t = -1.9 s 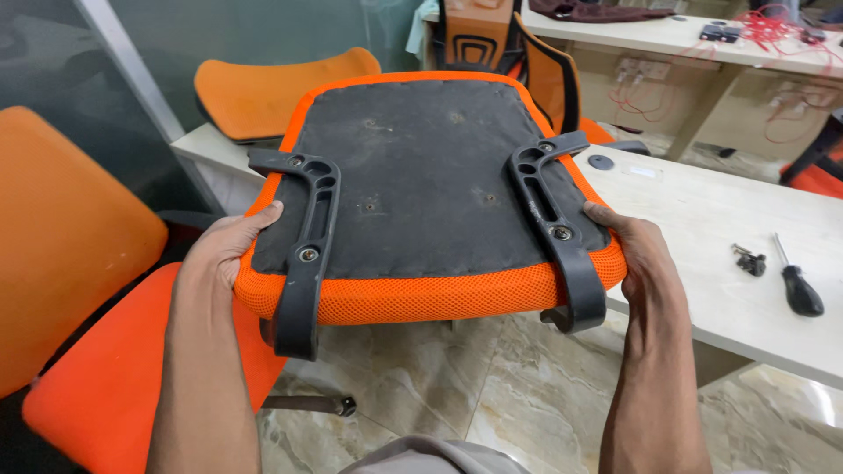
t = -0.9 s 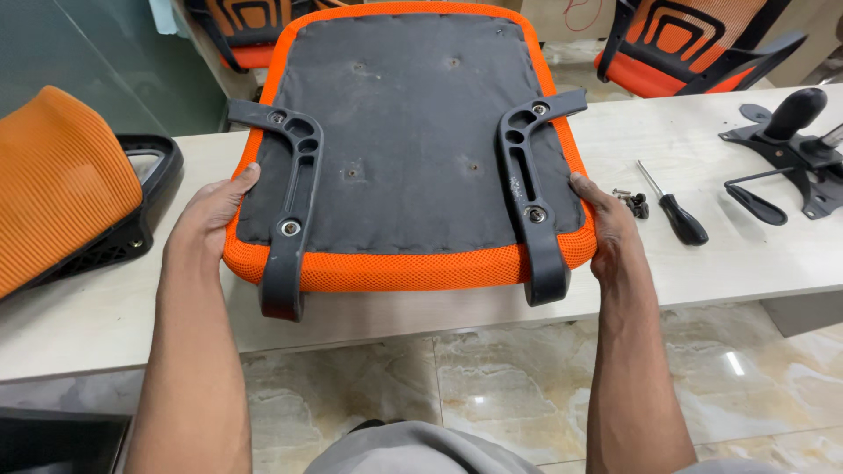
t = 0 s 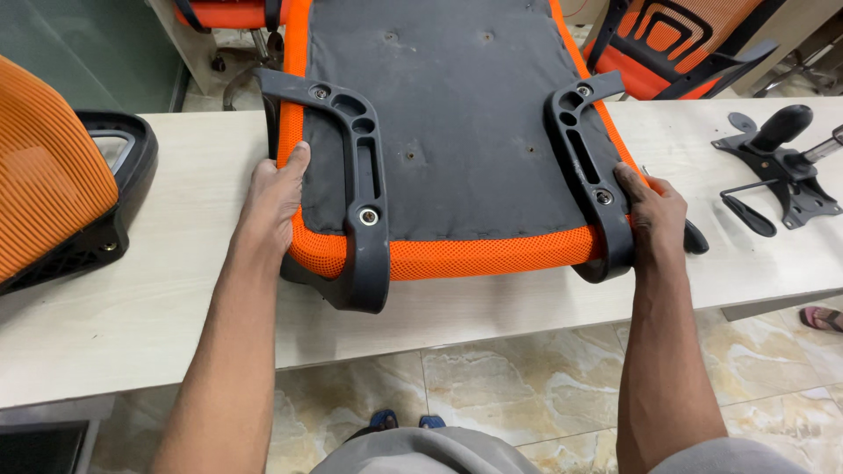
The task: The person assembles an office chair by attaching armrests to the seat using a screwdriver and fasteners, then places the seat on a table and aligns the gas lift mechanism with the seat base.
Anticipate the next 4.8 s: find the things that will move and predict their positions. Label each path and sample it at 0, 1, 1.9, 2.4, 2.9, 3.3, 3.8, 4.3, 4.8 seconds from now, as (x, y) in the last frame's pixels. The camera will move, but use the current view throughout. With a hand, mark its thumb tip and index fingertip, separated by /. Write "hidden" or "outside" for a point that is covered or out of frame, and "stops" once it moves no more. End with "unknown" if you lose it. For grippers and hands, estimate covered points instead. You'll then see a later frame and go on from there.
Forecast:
orange chair seat with armrests: (445, 121) (442, 128) (375, 127) stops
chair base with gas lift mechanism: (794, 165) (794, 165) (794, 165) (794, 165) (794, 165) (814, 124) (790, 142) (815, 151) outside
left hand: (302, 142)/(305, 165) (293, 140)/(302, 159) (769, 139)/(759, 134) outside (820, 164)/(797, 164) (795, 170)/(764, 171) (799, 197)/(761, 185) (816, 187)/(789, 191) outside/(823, 172)
right hand: (620, 167)/(627, 178) (616, 169)/(616, 179) (756, 199)/(729, 200) outside outside outside (835, 116)/outside outside outside

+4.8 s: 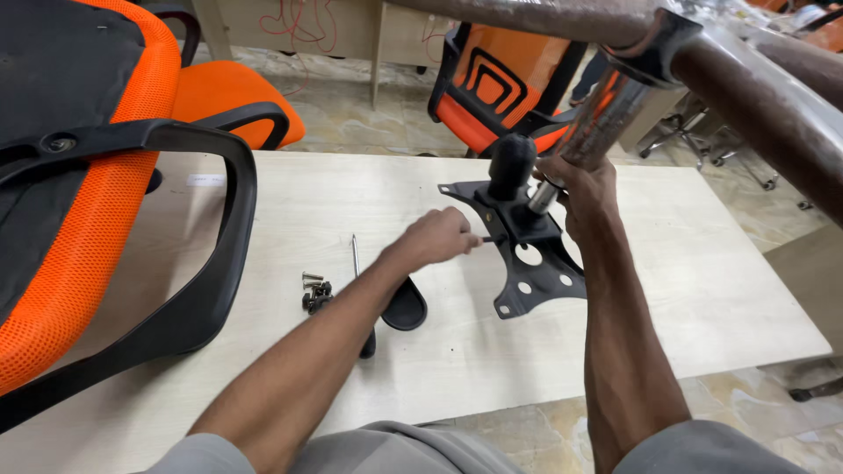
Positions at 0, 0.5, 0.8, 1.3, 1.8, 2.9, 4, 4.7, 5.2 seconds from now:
chair base with gas lift mechanism: (543, 200) (414, 145) (258, 99) outside outside outside outside outside outside
left hand: (481, 243)/(463, 252) (324, 232)/(308, 232) (148, 216)/(126, 222) outside outside outside outside outside outside
right hand: (546, 166)/(555, 151) (383, 96)/(399, 73) (166, 11)/outside outside outside outside outside outside outside

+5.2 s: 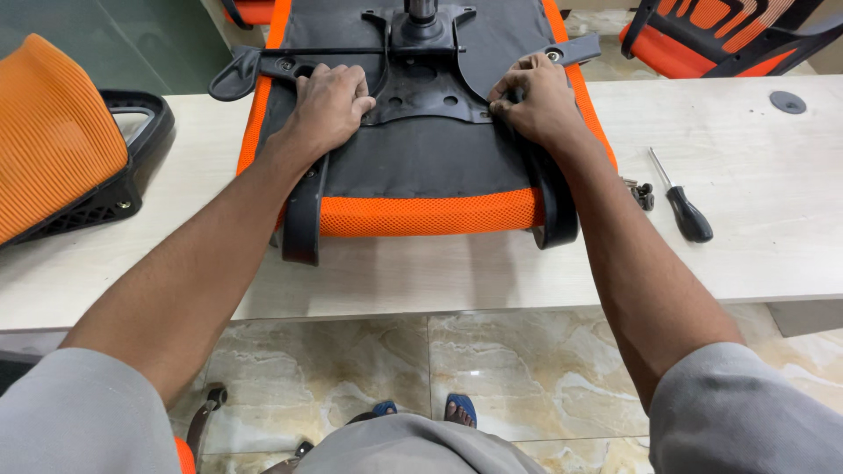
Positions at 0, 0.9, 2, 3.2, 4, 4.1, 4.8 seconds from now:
chair base with gas lift mechanism: (420, 39) (424, 36) (421, 37) (416, 43) (417, 45) (416, 43) (408, 57)
left hand: (370, 104)/(358, 105) (374, 98)/(361, 104) (373, 95)/(364, 103) (353, 99)/(346, 96) (358, 113)/(352, 113) (357, 113)/(351, 112) (373, 93)/(358, 90)
right hand: (495, 112)/(495, 101) (505, 103)/(491, 100) (479, 94)/(496, 94) (483, 102)/(490, 97) (489, 105)/(492, 105) (489, 105)/(490, 104) (435, 71)/(464, 91)

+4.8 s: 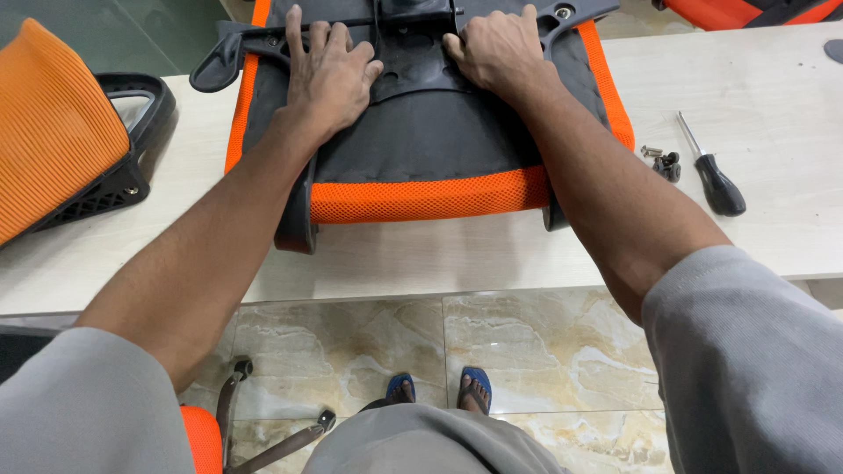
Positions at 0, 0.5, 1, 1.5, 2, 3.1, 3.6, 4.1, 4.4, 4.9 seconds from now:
left hand: (378, 64)/(364, 61) (378, 57)/(367, 69) (381, 57)/(369, 74) (384, 56)/(368, 68) (385, 57)/(373, 70) (390, 55)/(373, 62) (365, 70)/(362, 65) stops
right hand: (446, 38)/(479, 60) (445, 31)/(478, 53) (446, 33)/(478, 56) (449, 38)/(483, 66) (449, 32)/(480, 63) (483, 65)/(491, 59) (490, 65)/(496, 63) stops

